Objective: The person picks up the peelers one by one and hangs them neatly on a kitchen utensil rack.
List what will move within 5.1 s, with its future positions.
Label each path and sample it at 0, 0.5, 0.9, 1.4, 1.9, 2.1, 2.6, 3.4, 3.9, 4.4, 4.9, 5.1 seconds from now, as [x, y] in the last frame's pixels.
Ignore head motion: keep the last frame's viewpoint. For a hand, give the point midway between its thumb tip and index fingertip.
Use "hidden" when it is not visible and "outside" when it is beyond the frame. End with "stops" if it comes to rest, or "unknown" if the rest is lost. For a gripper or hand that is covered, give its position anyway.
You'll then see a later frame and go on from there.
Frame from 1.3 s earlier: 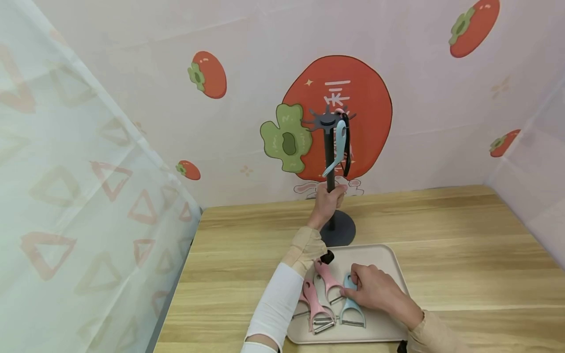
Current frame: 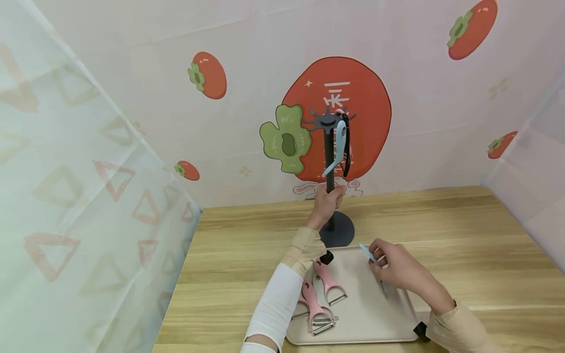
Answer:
light blue peeler: [375, 266] [378, 232] [379, 195] [367, 158] [358, 137] [356, 130] [351, 118] [334, 110] [331, 119] [329, 127] stops
right hand: [366, 264] [371, 230] [373, 195] [363, 159] [354, 137] [353, 132] [348, 123] [335, 119] [333, 123] [333, 129] [335, 129] [338, 132]

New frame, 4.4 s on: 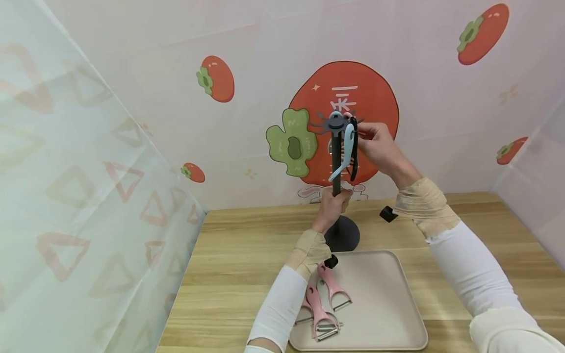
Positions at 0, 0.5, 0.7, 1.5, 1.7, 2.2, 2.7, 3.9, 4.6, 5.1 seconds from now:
pink peeler: [305, 304] [305, 304] [305, 304] [305, 304] [305, 304] [305, 304] [305, 304] [304, 294] [304, 293] [307, 286]
left hand: [343, 198] [343, 198] [343, 199] [346, 196] [340, 194] [319, 224] [302, 259] [297, 298] [294, 298] [295, 293]
right hand: [340, 132] [342, 133] [345, 136] [356, 166] [351, 172] [332, 189] [322, 196] stops

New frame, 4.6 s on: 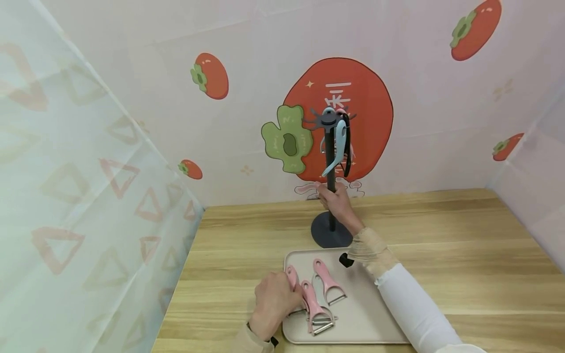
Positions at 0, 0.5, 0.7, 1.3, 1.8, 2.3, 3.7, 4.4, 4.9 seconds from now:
pink peeler: [295, 287] [296, 280] [295, 274] [303, 249] [306, 210] [325, 170] [335, 150] stops
left hand: [289, 293] [290, 289] [291, 284] [299, 259] [305, 220] [322, 184] [332, 160] [332, 160] [329, 168]

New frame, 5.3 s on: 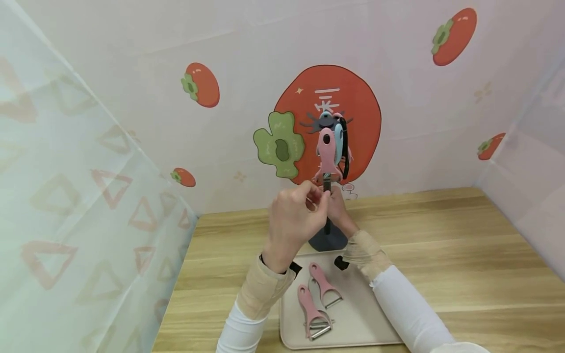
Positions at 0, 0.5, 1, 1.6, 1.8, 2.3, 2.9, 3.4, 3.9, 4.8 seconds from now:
pink peeler: [312, 312] [312, 312] [312, 312] [313, 311] [313, 311] [313, 311] [306, 309] [303, 310] [302, 302] [299, 268]
left hand: [318, 197] [310, 229] [304, 264] [299, 296] [301, 301] [303, 308] [299, 308] [297, 310] [293, 302] [298, 266]

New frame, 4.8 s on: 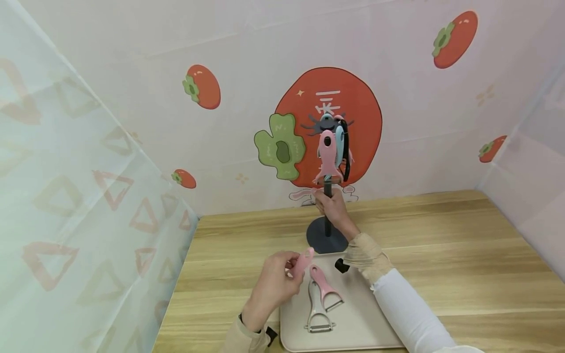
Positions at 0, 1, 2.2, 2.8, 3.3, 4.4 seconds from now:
pink peeler: [299, 271] [295, 218] [297, 167] [300, 159] [303, 156] [308, 158]
left hand: [299, 268] [293, 218] [293, 172] [296, 162] [299, 159] [303, 160]

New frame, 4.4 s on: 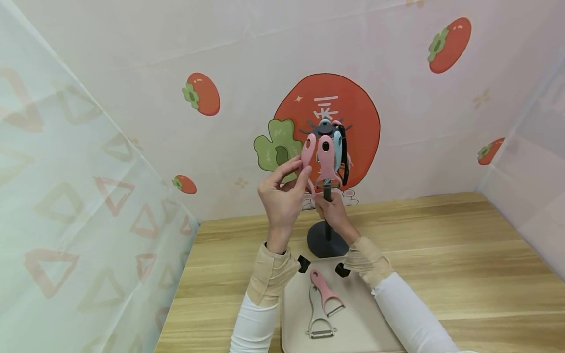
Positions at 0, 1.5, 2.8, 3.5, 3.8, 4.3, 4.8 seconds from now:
off-white peeler: [318, 312] [318, 312] [317, 310] [311, 309] [310, 309] [303, 299] [297, 286]
left hand: [302, 165] [311, 262] [312, 302] [305, 301] [303, 303] [301, 295] [298, 284]

